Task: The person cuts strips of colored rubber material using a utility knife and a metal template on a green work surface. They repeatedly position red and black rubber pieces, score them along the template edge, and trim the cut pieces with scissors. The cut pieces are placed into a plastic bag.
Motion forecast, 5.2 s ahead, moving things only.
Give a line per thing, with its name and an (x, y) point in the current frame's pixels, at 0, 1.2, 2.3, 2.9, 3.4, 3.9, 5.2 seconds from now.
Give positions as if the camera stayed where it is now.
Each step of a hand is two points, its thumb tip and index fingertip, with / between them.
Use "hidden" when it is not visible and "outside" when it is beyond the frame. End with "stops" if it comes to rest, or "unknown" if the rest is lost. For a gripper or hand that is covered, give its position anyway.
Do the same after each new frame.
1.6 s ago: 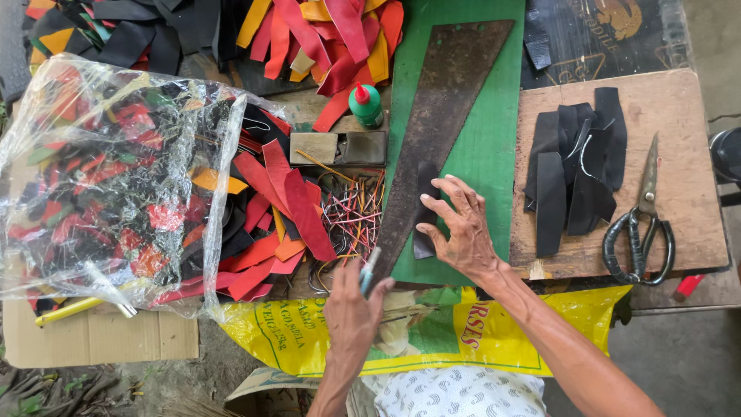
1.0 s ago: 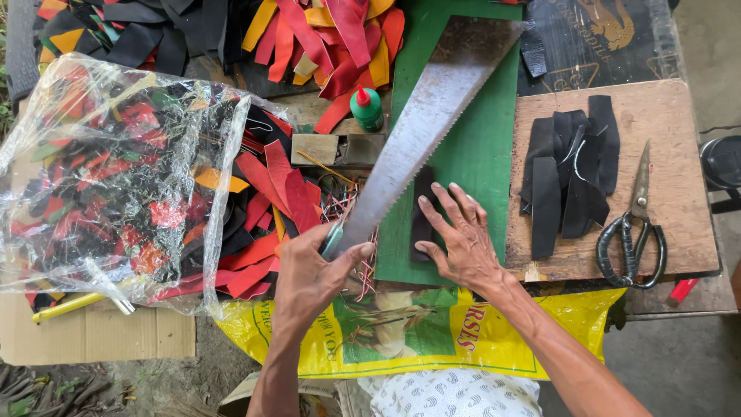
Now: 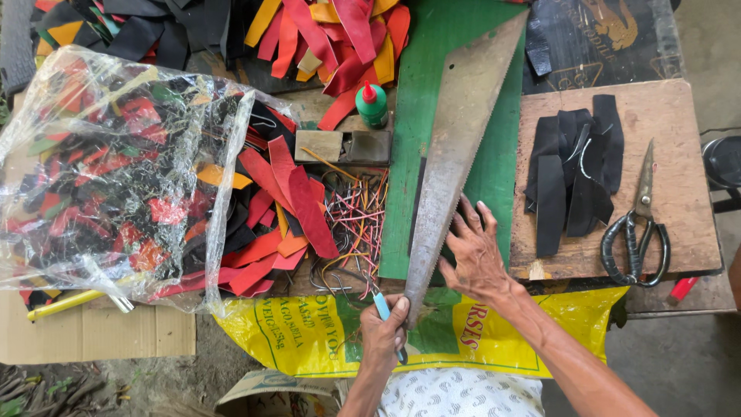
rusty saw blade template: (460, 141) (453, 164) (453, 150) (456, 148) (455, 149) (453, 152) (449, 150)
light blue utility knife: (383, 310) (388, 324) (389, 311) (393, 312) (392, 313) (391, 313) (418, 177)
left hand: (404, 301)/(408, 302) (408, 312)/(410, 311) (412, 301)/(412, 306) (415, 300)/(416, 306) (418, 302)/(418, 306) (417, 302)/(417, 307) (420, 181)/(419, 177)
right hand: (437, 258)/(434, 222) (428, 221)/(430, 178) (430, 205)/(431, 166) (427, 236)/(429, 173) (426, 236)/(427, 173) (424, 230)/(426, 173) (433, 225)/(429, 166)

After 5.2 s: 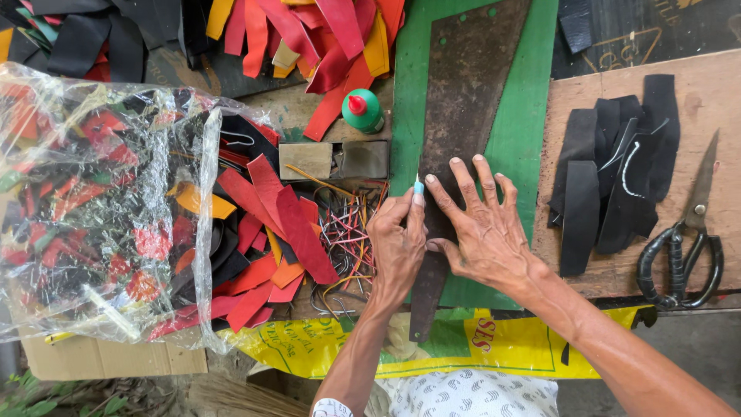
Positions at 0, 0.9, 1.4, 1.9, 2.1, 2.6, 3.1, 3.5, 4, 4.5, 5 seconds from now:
light blue utility knife: (418, 191) (419, 203) (415, 291) (413, 302) (398, 300) (372, 212) (348, 199) (353, 193) (367, 192) (378, 208) (411, 191)
left hand: (419, 198)/(420, 189) (419, 211)/(420, 201) (415, 298)/(416, 286) (413, 312)/(414, 299) (398, 306)/(399, 293) (355, 205)/(370, 214) (355, 204)/(371, 216) (359, 208)/(353, 192) (370, 205)/(365, 191) (360, 199)/(363, 203) (415, 201)/(417, 189)
right hand: (436, 246)/(430, 179) (440, 252)/(430, 183) (432, 252)/(431, 182) (429, 259)/(430, 183) (429, 257)/(431, 182) (426, 253)/(426, 179) (425, 251)/(428, 178) (427, 255)/(426, 178) (427, 253)/(429, 179) (428, 254)/(428, 178) (438, 246)/(426, 178)

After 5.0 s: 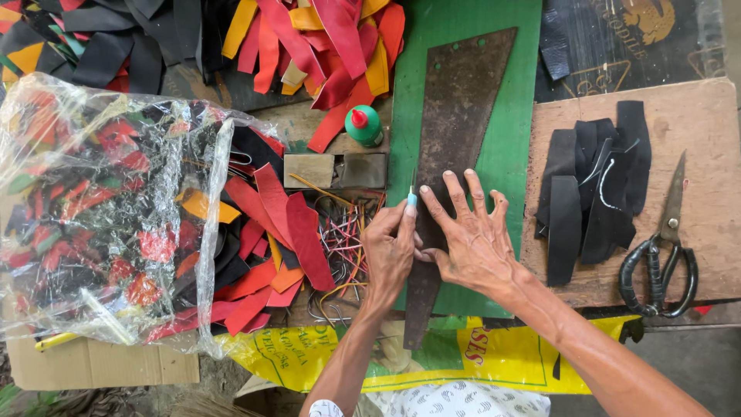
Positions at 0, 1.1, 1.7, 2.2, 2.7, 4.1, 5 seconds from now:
light blue utility knife: (411, 202) (414, 206) (412, 235) (407, 294) (400, 264) (412, 206) (415, 201)
left hand: (414, 211)/(416, 200) (414, 208)/(415, 200) (412, 239)/(416, 236) (407, 307)/(409, 295) (405, 265)/(400, 259) (414, 213)/(419, 206) (415, 211)/(415, 213)

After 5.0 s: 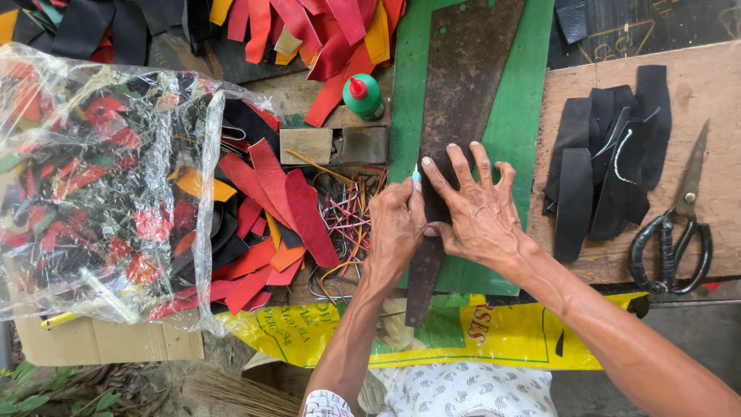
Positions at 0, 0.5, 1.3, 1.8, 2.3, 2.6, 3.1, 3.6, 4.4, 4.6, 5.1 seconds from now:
rusty saw blade template: (453, 127) (454, 129) (449, 133) (420, 142) (406, 147) (437, 136) (446, 117) stops
light blue utility knife: (416, 180) (415, 208) (331, 240) (314, 293) (281, 291) (358, 296) (381, 197) (275, 230) (298, 257) (378, 262) (377, 298)
black rubber strip: hidden hidden hidden (422, 211) (419, 202) (599, 215) (626, 171) stops
red rubber strip: (309, 219) (309, 219) (309, 219) (309, 219) (309, 219) (309, 219) (309, 219) (290, 217) (331, 226) (423, 244) (447, 220)
thin black rubber offcut: hidden hidden (394, 186) (394, 186) (394, 186) (394, 186) (406, 151) hidden hidden hidden hidden
left hand: (416, 189)/(416, 191) (415, 219)/(415, 222) (350, 237)/(340, 229) (339, 287)/(332, 285) (306, 281)/(300, 276) (382, 289)/(375, 285) (383, 208)/(375, 209) (297, 226)/(274, 235) (329, 249)/(319, 243) (410, 264)/(398, 259) (402, 298)/(386, 288)
right hand: (441, 230)/(427, 164) (432, 232)/(426, 166) (425, 233)/(424, 169) (462, 225)/(468, 200) (438, 246)/(430, 243) (652, 255)/(659, 254) (574, 230)/(587, 214) (532, 230)/(542, 213) (453, 265)/(456, 240) (427, 263)/(430, 232) (471, 264)/(470, 230)

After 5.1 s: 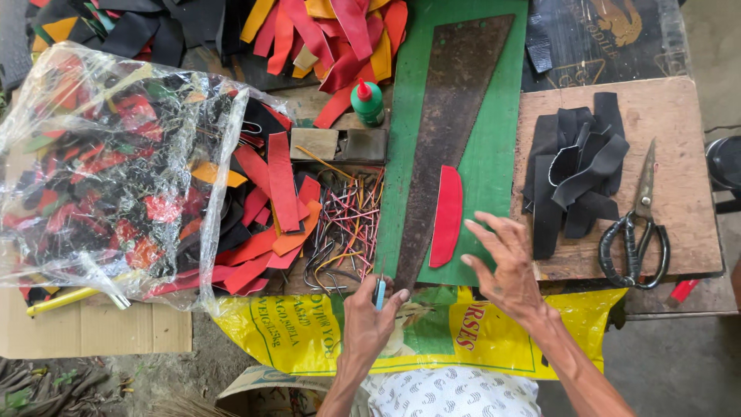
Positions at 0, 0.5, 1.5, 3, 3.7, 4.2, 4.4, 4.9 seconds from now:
rusty saw blade template: (446, 130) (430, 122) (458, 148) (459, 144) stops
light blue utility knife: (380, 293) (338, 265) (398, 307) (398, 308) (384, 288) (393, 241) (416, 210) (422, 210)
red rubber strip: (446, 217) (439, 217) (420, 213) hidden hidden hidden hidden hidden
left hand: (404, 292)/(389, 285) (359, 256)/(362, 257) (417, 296)/(420, 295) (418, 297)/(419, 304) (389, 294)/(396, 296) (393, 250)/(396, 237) (415, 216)/(419, 208) (423, 216)/(426, 209)
right hand: (467, 258)/(466, 223) (440, 265)/(448, 221) (437, 209)/(438, 176) (427, 236)/(436, 175) (427, 233)/(432, 188) (432, 241)/(434, 184) (436, 239)/(435, 182) (438, 239)/(434, 182)

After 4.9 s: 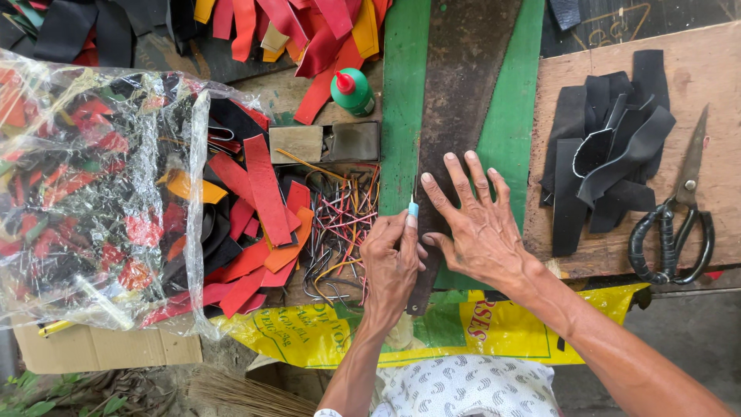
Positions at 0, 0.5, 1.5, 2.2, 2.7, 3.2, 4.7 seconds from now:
light blue utility knife: (412, 212) (414, 219) (362, 193) (342, 173) (369, 175) (337, 155) (410, 234)
left hand: (413, 221)/(417, 209) (413, 228)/(415, 217) (352, 183)/(367, 203) (347, 187)/(344, 177) (364, 190)/(368, 175) (347, 178)/(347, 168) (410, 242)/(410, 231)

